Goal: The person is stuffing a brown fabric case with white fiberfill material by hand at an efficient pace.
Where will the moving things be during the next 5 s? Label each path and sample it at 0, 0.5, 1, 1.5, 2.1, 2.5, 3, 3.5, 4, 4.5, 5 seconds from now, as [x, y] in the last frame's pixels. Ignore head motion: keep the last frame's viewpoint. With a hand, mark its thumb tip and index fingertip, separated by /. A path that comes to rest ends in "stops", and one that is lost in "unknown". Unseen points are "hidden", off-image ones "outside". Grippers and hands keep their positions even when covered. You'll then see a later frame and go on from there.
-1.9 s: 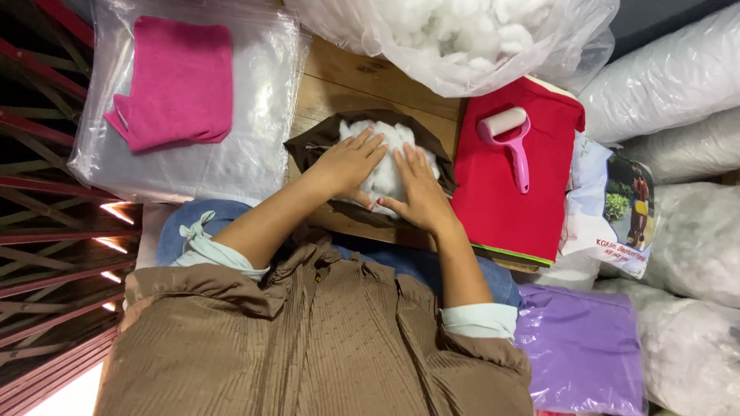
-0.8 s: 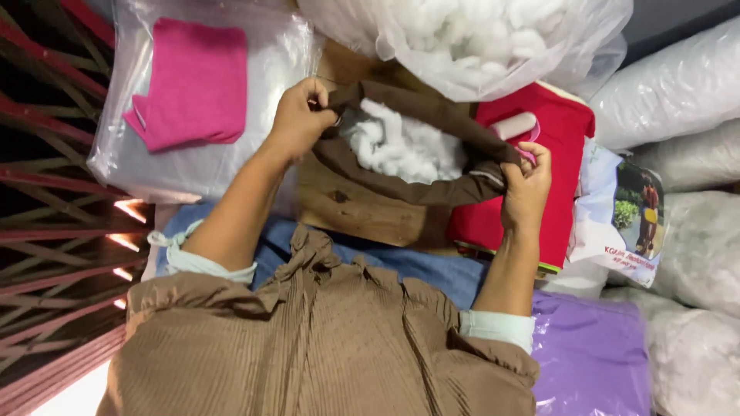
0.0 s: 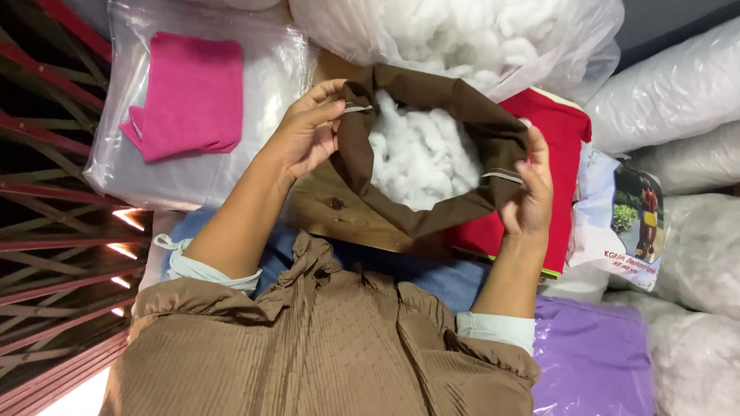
brown fabric case with white fiberfill: [430, 153] [391, 170] [368, 180] [394, 166] [408, 173] [383, 180] [390, 181] [410, 157] [413, 149] [408, 138] [388, 175]
left hand: [340, 108]/[343, 87] [321, 128]/[324, 113] [355, 195]/[319, 194] [359, 167]/[347, 160] [363, 204]/[359, 200] [387, 144]/[383, 106] [357, 126]/[371, 120] [332, 115]/[335, 65] [313, 109]/[321, 100] [290, 135]/[312, 117] [371, 158]/[358, 143]
right hand: [521, 164]/[531, 132] [464, 184]/[460, 154] [405, 150]/[411, 121] [459, 142]/[459, 147] [473, 150]/[472, 149] [420, 185]/[415, 164] [442, 202]/[450, 158] [483, 171]/[483, 154] [498, 169]/[511, 155] [502, 194]/[507, 183] [449, 185]/[457, 165]

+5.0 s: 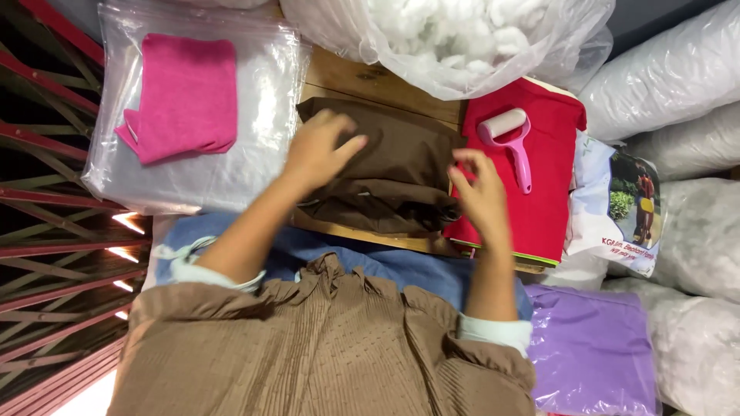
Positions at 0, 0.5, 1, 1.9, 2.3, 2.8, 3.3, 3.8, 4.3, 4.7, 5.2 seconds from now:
brown fabric case with white fiberfill: [384, 168] [380, 168] [376, 154] [376, 170] [375, 158] [372, 161] [372, 167] [377, 170] [380, 168] [383, 155] [383, 165]
left hand: [366, 151]/[352, 137] [381, 146]/[375, 135] [386, 138]/[385, 114] [379, 146]/[360, 114] [376, 145]/[367, 115] [385, 128]/[384, 88] [384, 143]/[386, 141] [381, 167]/[384, 150] [382, 152]/[370, 120] [338, 133]/[302, 116] [344, 120]/[329, 83]
right hand: [445, 176]/[452, 156] [422, 148]/[430, 139] [400, 138]/[412, 114] [391, 147]/[405, 121] [403, 147]/[429, 124] [424, 147]/[424, 133] [416, 159]/[421, 150] [402, 158]/[418, 143] [393, 143]/[407, 115] [357, 150]/[360, 122] [366, 152]/[363, 130]

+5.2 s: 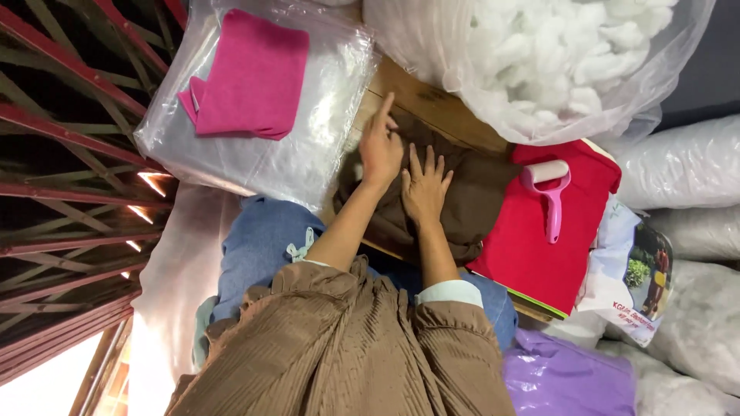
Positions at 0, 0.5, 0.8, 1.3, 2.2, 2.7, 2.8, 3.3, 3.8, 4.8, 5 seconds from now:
brown fabric case with white fiberfill: [425, 188] [417, 191] [417, 188] [415, 185] [420, 183] [414, 187] [413, 188] [412, 197] [409, 194] [413, 186] [415, 188]
left hand: [400, 136]/[397, 98] [423, 152]/[416, 132] [425, 148]/[410, 121] [427, 160]/[422, 135] [444, 166]/[448, 142] [438, 159]/[436, 138] [443, 157]/[441, 137] [438, 171]/[433, 161] [454, 167]/[451, 158] [460, 163]/[465, 140] [445, 166]/[438, 137]
right hand: [409, 171]/[412, 148] [427, 167]/[439, 147] [429, 165]/[444, 147] [461, 173]/[481, 160] [457, 165]/[475, 144] [465, 167]/[482, 152] [460, 163]/[476, 146] [464, 182]/[484, 170] [464, 180]/[485, 164] [484, 172]/[495, 171] [465, 168]/[491, 152]

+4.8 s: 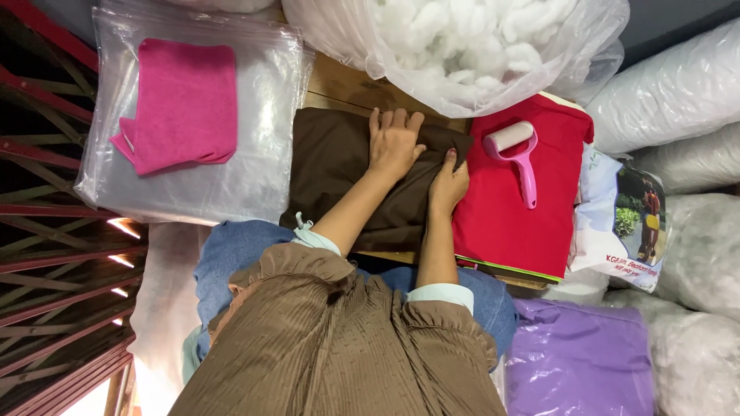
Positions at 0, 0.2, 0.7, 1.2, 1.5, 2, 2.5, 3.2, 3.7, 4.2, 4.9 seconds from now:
brown fabric case with white fiberfill: [375, 180] [374, 183] [373, 174] [375, 179] [379, 183] [373, 171] [375, 184] [380, 180] [421, 160] [417, 152] [388, 162]
left hand: [417, 148]/[415, 124] [399, 154]/[386, 127] [373, 159]/[372, 142] [354, 132]/[336, 131] [351, 143]/[349, 134] [374, 144]/[361, 115] [381, 156]/[373, 130] [364, 221]/[347, 199] [301, 135]/[314, 112] [338, 121]/[343, 103] [345, 208]/[355, 175]
right hand: [443, 152]/[455, 148] [421, 152]/[443, 131] [385, 155]/[394, 136] [362, 144]/[369, 118] [365, 129]/[368, 123] [378, 157]/[391, 138] [401, 160]/[417, 139] [403, 244]/[415, 225] [522, 163]/[520, 161] [530, 146]/[523, 138] [461, 179]/[464, 183]

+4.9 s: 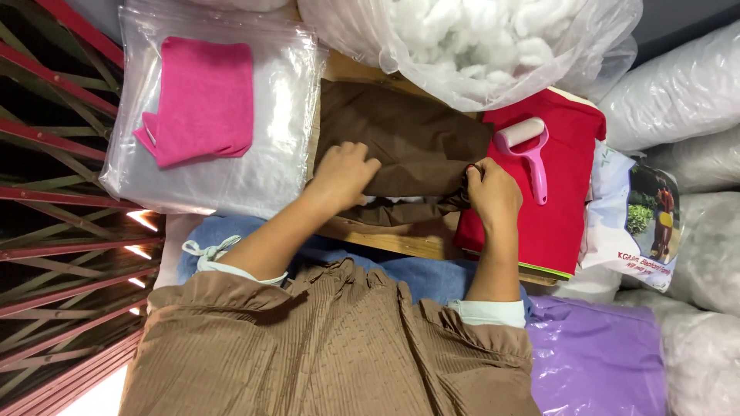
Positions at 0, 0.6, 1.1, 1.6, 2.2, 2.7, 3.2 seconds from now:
brown fabric case with white fiberfill: [400, 154] [409, 160] [417, 157] [406, 157] [413, 151] [404, 153] [402, 153]
left hand: [358, 199]/[368, 167] [381, 122]/[386, 113] [365, 116]/[381, 105] [357, 153]/[376, 121] [353, 126]/[367, 115] [343, 165]/[376, 121] [414, 127]/[430, 90]
right hand: [472, 170]/[475, 175] [470, 167]/[462, 154] [487, 149]/[473, 139] [459, 171]/[463, 132] [501, 151]/[491, 149] [456, 178]/[467, 134] [468, 129]/[487, 96]

